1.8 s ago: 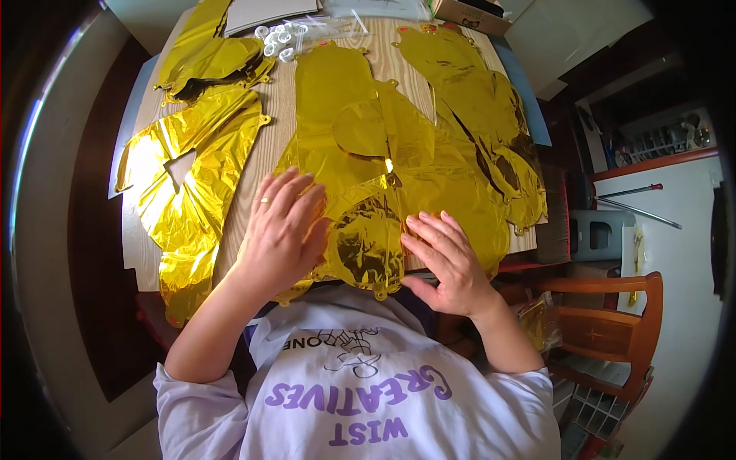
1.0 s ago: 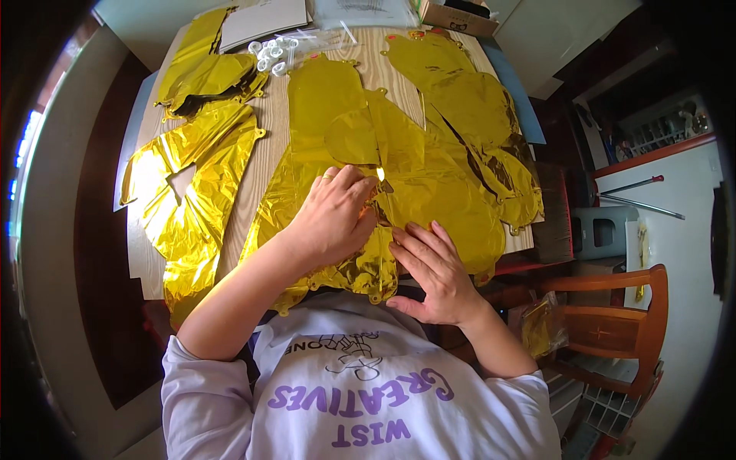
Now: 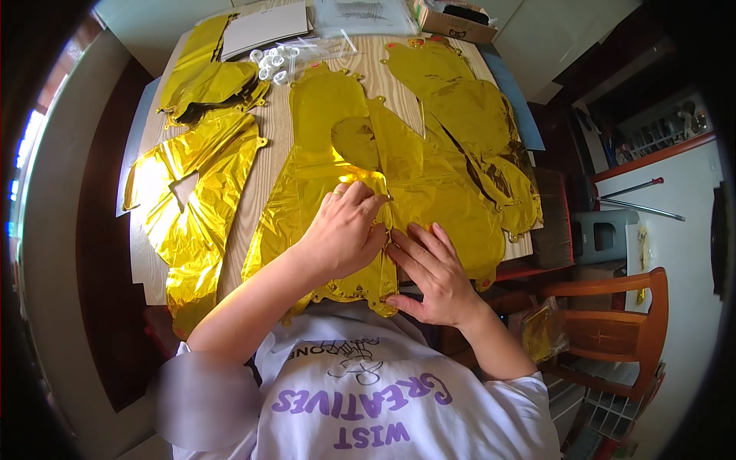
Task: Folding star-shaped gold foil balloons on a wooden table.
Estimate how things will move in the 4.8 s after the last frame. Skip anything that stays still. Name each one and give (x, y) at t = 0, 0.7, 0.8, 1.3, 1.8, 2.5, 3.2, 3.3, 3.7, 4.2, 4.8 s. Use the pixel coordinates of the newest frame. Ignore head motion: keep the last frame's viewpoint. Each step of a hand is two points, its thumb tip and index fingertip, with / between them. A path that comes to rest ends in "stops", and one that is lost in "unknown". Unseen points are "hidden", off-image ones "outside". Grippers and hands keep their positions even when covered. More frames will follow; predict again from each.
left hand: (375, 228)/(383, 196) (352, 189)/(363, 159) (367, 186)/(382, 159) (372, 194)/(382, 174) (375, 198)/(382, 175) (387, 206)/(383, 176) (387, 205)/(381, 175) (387, 206)/(381, 175) (386, 201)/(381, 175) (289, 230)/(287, 204) (287, 255)/(284, 224)
right hand: (387, 299)/(393, 247) (400, 267)/(392, 238) (399, 267)/(390, 237) (398, 262)/(390, 232) (395, 260)/(385, 232) (410, 282)/(396, 259) (403, 293)/(394, 279) (401, 290)/(392, 275) (400, 279)/(388, 270) (406, 273)/(394, 262) (428, 254)/(420, 242)

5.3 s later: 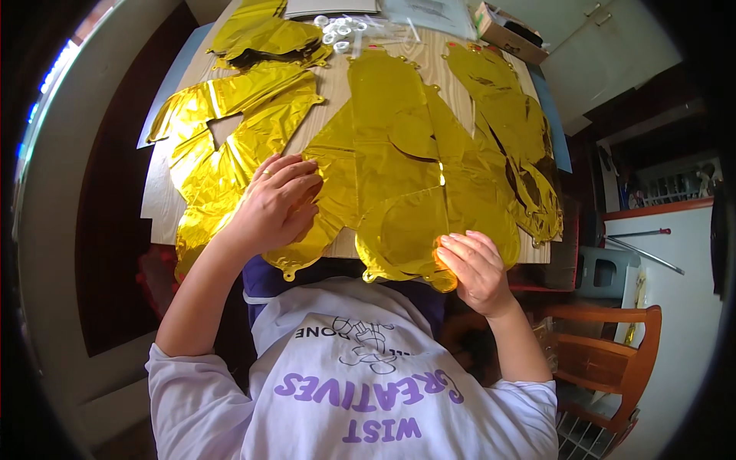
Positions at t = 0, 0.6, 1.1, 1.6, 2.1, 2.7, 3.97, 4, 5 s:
left hand: (308, 208)/(317, 177) (298, 204)/(313, 176) (303, 203)/(315, 175) (302, 203)/(314, 175) (422, 211)/(431, 148) (417, 209)/(420, 151) (356, 180)/(347, 142) stops
right hand: (451, 262)/(440, 249) (435, 270)/(431, 252) (441, 269)/(434, 252) (440, 270)/(434, 253) (440, 271)/(434, 253) (438, 272)/(431, 254) stops

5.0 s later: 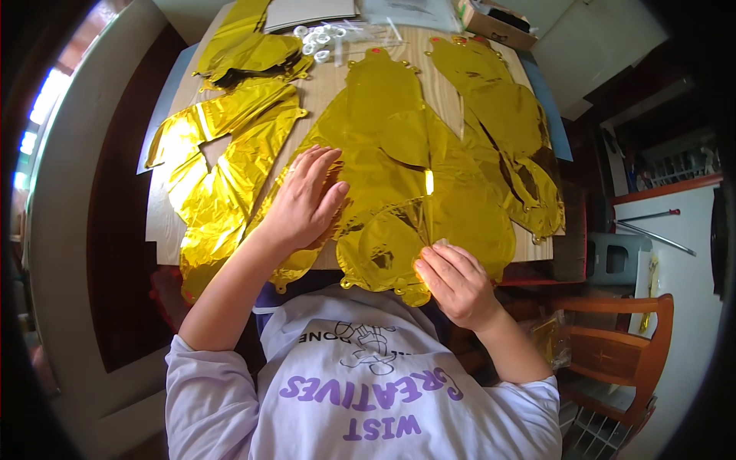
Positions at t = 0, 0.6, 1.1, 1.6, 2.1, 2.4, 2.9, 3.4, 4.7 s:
gold foil balloon: (393, 179) (396, 181) (394, 181) (393, 177) (395, 177) (396, 176) (397, 176) (397, 178) (379, 172)
left hand: (343, 186)/(335, 153) (344, 188)/(337, 152) (376, 190)/(369, 143) (413, 220)/(414, 157) (411, 223)/(413, 158) (412, 223)/(413, 161) (419, 214)/(421, 158) (417, 217)/(420, 161) (372, 173)/(391, 147)
right hand: (429, 280)/(423, 262) (428, 283)/(422, 261) (427, 284)/(422, 262) (426, 284)/(422, 262) (426, 284)/(422, 262) (426, 285)/(422, 262) (426, 284)/(423, 262) (461, 281)/(462, 264) (446, 174)/(444, 155)

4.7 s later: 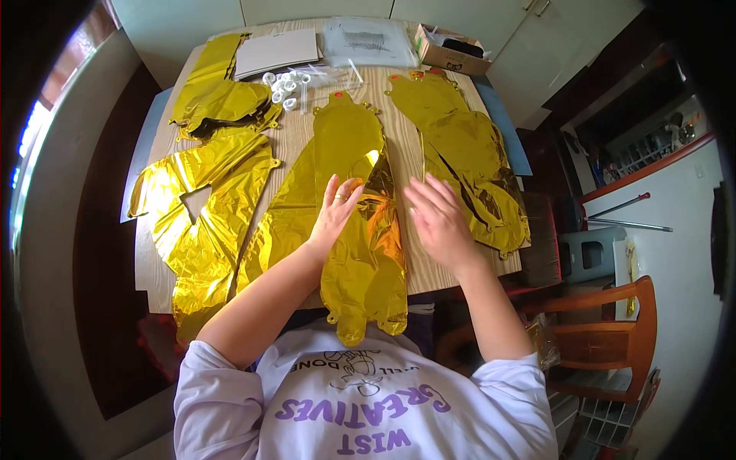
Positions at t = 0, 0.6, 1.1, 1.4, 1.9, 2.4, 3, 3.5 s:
left hand: (345, 213)/(360, 187) (343, 209)/(358, 184) (347, 213)/(355, 185) (355, 220)/(355, 184) (348, 209)/(360, 186) (341, 224)/(360, 196) (343, 252)/(352, 216) (341, 261)/(348, 226)
right hand: (413, 209)/(409, 191) (398, 207)/(390, 181) (397, 211)/(390, 184) (397, 213)/(388, 185) (398, 216)/(387, 187) (396, 216)/(387, 185) (395, 216)/(387, 189) (387, 234)/(384, 197)

